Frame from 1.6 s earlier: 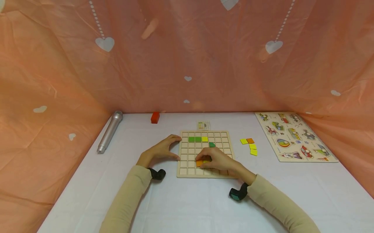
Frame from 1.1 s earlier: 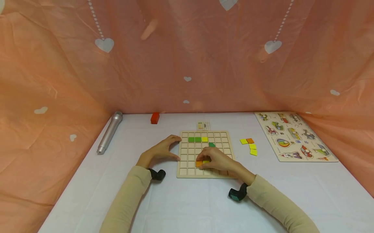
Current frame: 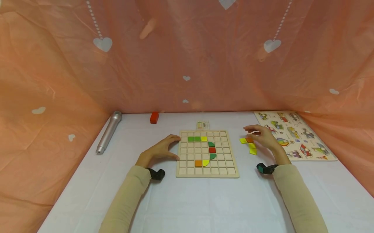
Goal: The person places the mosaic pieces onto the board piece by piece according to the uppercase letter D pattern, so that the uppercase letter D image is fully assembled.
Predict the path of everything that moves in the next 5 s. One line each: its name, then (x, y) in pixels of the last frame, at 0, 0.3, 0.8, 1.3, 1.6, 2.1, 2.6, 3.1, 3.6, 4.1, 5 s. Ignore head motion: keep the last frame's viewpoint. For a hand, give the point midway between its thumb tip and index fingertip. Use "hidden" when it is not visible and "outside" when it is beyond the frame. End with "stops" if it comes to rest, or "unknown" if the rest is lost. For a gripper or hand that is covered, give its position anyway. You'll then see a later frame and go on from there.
orange square tile: (250, 140) (250, 140) (248, 139) (238, 134) (211, 141) (192, 155) (191, 163) stops
yellow square tile: (243, 140) (243, 140) (243, 140) (243, 140) (243, 140) (243, 140) (243, 140) (243, 140) (243, 140) (236, 138) (225, 136)
right hand: (244, 132) (247, 137) (244, 139) (234, 134) (208, 141) (188, 156) (186, 164) (187, 164) (200, 148) (233, 137) (221, 136)

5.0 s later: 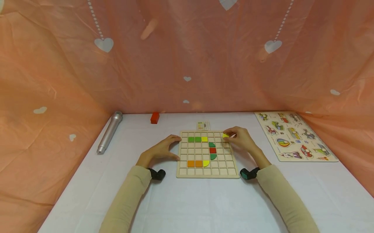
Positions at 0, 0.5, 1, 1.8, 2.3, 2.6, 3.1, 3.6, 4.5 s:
yellow square tile: (225, 136) (196, 146) (192, 156) stops
yellow square tile: (249, 147) (249, 147) (249, 147) (249, 147) (249, 147) (249, 147) (248, 145) (240, 141) (191, 146)
right hand: (221, 136) (191, 146) (186, 156) (191, 150) (229, 138) (243, 143) (244, 145) (236, 142) (186, 146)

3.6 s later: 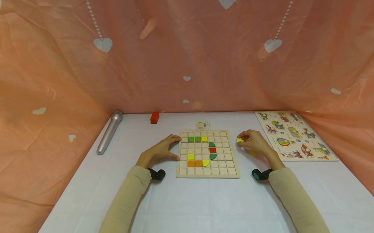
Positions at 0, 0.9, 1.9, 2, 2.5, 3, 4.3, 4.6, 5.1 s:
yellow square tile: (240, 140) (191, 146) (191, 150) stops
yellow square tile: (254, 153) (254, 153) (254, 153) (254, 153) (254, 153) (254, 153) (234, 141) (210, 137) (191, 141)
right hand: (236, 142) (186, 146) (187, 150) (187, 150) (196, 142) (236, 142) (231, 141) (206, 137) (187, 141)

